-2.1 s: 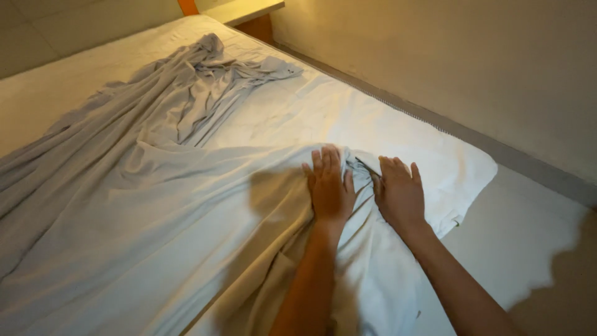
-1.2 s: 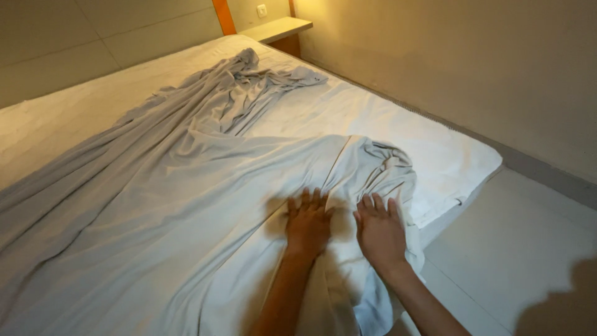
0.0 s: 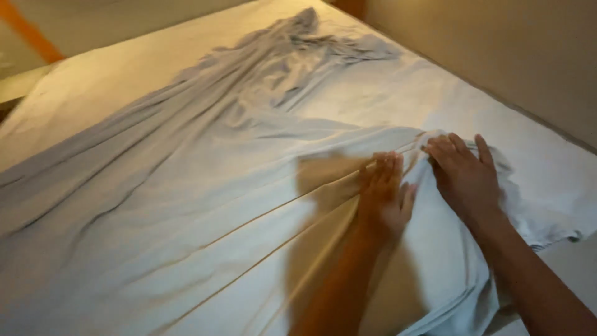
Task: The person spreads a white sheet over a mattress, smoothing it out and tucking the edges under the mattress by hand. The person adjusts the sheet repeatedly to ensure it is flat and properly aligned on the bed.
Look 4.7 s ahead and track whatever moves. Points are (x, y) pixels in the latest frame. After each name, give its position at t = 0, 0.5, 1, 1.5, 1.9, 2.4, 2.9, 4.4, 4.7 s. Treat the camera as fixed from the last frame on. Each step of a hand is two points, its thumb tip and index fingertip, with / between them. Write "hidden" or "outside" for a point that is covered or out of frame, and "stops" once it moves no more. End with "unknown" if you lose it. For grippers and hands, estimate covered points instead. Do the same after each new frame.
white bed sheet: (233, 173) (195, 221) (152, 268) (149, 265) (158, 250) (148, 253) (168, 247) (216, 267) (229, 226)
left hand: (411, 188)/(397, 156) (230, 307)/(211, 280) outside/(220, 305) outside/(223, 306) (216, 318)/(190, 293) (203, 320)/(180, 294) (213, 322)/(191, 294) outside/(329, 298) (347, 295)/(340, 265)
right hand: (432, 166)/(427, 149) (263, 268)/(260, 249) (243, 312)/(243, 279) (257, 323)/(246, 289) (258, 288)/(257, 262) (244, 294)/(248, 272) (246, 301)/(256, 266) (373, 294)/(362, 263) (370, 265)/(358, 241)

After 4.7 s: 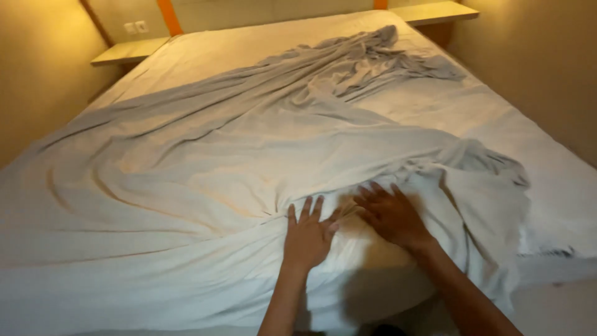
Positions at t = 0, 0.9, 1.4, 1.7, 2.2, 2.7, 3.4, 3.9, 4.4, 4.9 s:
white bed sheet: (266, 154) (269, 149) (265, 143) (282, 146) (301, 141) (303, 138) (292, 139) (282, 131) (278, 131) (259, 135)
left hand: (335, 224)/(337, 206) (353, 242)/(352, 220) (351, 241)/(346, 217) (389, 212)/(370, 183) (421, 186)/(401, 161) (421, 182)/(403, 161) (414, 166)/(397, 143) (415, 160)/(401, 146) (394, 151)/(383, 136) (308, 160)/(303, 147)
right hand: (360, 214)/(357, 196) (375, 231)/(366, 215) (372, 234)/(363, 213) (422, 183)/(415, 168) (458, 168)/(486, 149) (463, 172)/(483, 157) (466, 169)/(495, 161) (460, 172)/(469, 161) (425, 170)/(434, 146) (335, 185)/(340, 163)

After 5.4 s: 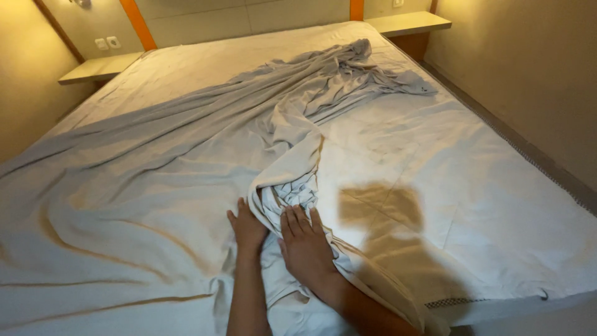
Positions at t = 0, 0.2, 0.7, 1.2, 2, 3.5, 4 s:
white bed sheet: (215, 163) (223, 156) (225, 159) (225, 162) (269, 160) (329, 138) (334, 133)
left hand: (265, 205)/(257, 194) (257, 189)/(249, 168) (294, 192)/(280, 176) (278, 196)/(274, 183) (358, 158)/(343, 145) (437, 146)/(423, 124) (440, 167)/(437, 146)
right hand: (280, 241)/(285, 214) (276, 260)/(286, 226) (304, 223)/(316, 199) (295, 232)/(302, 209) (411, 189)/(414, 177) (529, 172)/(534, 161) (500, 180)/(509, 171)

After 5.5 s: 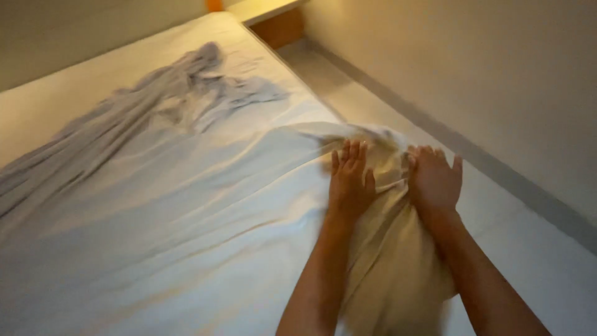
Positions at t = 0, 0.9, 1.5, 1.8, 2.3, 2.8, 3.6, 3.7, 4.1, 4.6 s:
white bed sheet: (177, 191) outside (38, 309) (28, 315) (50, 283) (57, 269) (99, 291) (99, 287) (126, 285) (108, 296)
left hand: (362, 171)/(351, 141) outside outside outside outside/(162, 324) outside/(164, 316) outside outside outside outside
right hand: (411, 162)/(416, 153) (229, 296)/(227, 273) (243, 304)/(243, 276) (246, 299)/(249, 278) (252, 281)/(259, 264) (254, 274)/(260, 255) (306, 309)/(293, 283) (307, 312)/(296, 287) (316, 333)/(291, 296) (302, 330)/(284, 302)

